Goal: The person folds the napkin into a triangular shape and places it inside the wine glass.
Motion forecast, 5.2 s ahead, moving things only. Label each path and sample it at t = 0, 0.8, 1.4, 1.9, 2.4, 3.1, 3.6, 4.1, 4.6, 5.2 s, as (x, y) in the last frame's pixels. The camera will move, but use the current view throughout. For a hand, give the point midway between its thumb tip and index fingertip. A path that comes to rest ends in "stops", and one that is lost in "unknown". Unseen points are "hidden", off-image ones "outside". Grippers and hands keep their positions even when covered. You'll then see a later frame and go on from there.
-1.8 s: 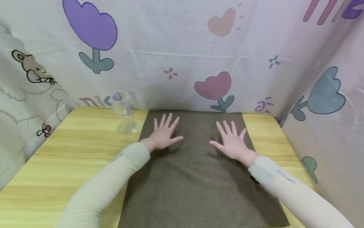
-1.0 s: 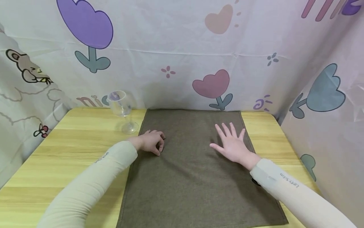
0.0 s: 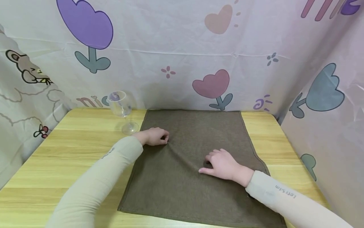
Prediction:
brown cloth napkin: (196, 158) (197, 156) (196, 156) (196, 156) (196, 155) (197, 154) (199, 151) (199, 152) (199, 157) (199, 156)
left hand: (161, 143) (164, 142) (163, 144) (155, 147) (155, 149) (159, 142) (167, 132) (162, 143) (158, 158) (162, 140)
right hand: (200, 170) (207, 162) (206, 164) (201, 171) (206, 167) (210, 162) (217, 150) (211, 164) (215, 165) (218, 152)

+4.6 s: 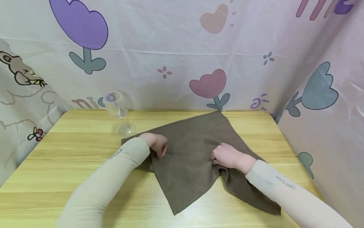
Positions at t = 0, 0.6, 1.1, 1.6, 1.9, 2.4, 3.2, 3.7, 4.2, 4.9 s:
left hand: (156, 159) (160, 141) (166, 139) (161, 148) (156, 155) (160, 147) (160, 141) (162, 137) (168, 130) (174, 126)
right hand: (213, 165) (216, 152) (219, 149) (213, 158) (213, 157) (217, 149) (210, 160) (213, 144) (221, 139) (226, 134)

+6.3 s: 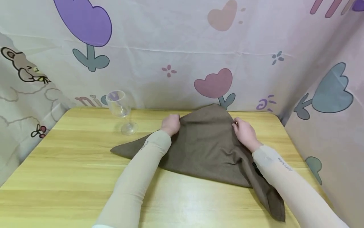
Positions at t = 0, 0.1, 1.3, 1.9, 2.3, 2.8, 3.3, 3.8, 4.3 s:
brown cloth napkin: (204, 151) (203, 152) (201, 156) (195, 156) stops
left hand: (174, 123) (172, 126) (165, 132) (158, 134) stops
right hand: (231, 126) (231, 132) (244, 171) (249, 175) (253, 172) (264, 186) (272, 177) (257, 177) (251, 163)

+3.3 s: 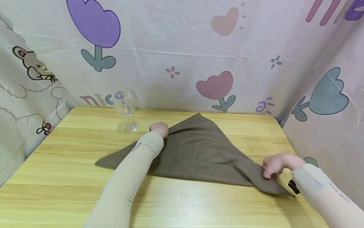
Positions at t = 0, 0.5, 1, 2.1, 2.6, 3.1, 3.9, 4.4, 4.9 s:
left hand: (161, 133) (162, 132) (160, 131) (159, 133) (158, 130) (159, 131) (169, 137) stops
right hand: (270, 175) (257, 175) (251, 161) (283, 182) (287, 183) (265, 159) (237, 160) (229, 156) (230, 161)

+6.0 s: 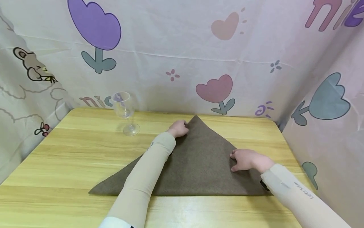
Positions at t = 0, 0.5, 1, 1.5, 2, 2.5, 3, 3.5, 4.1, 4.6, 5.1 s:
left hand: (183, 129) (186, 126) (187, 128) (191, 127) (192, 125) (193, 125) (196, 125) stops
right hand: (229, 165) (224, 152) (203, 121) (201, 123) (199, 124) (199, 123) (198, 124) (198, 125) stops

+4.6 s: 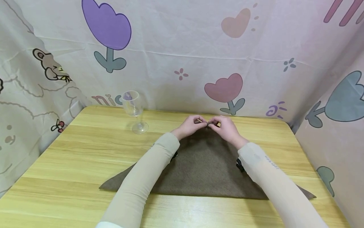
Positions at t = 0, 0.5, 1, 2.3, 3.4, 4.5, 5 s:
left hand: (204, 124) (204, 125) (204, 126) (203, 132) (200, 135) (195, 140) (194, 139)
right hand: (206, 125) (207, 127) (204, 127) (209, 132) (207, 135) (209, 139) (209, 138)

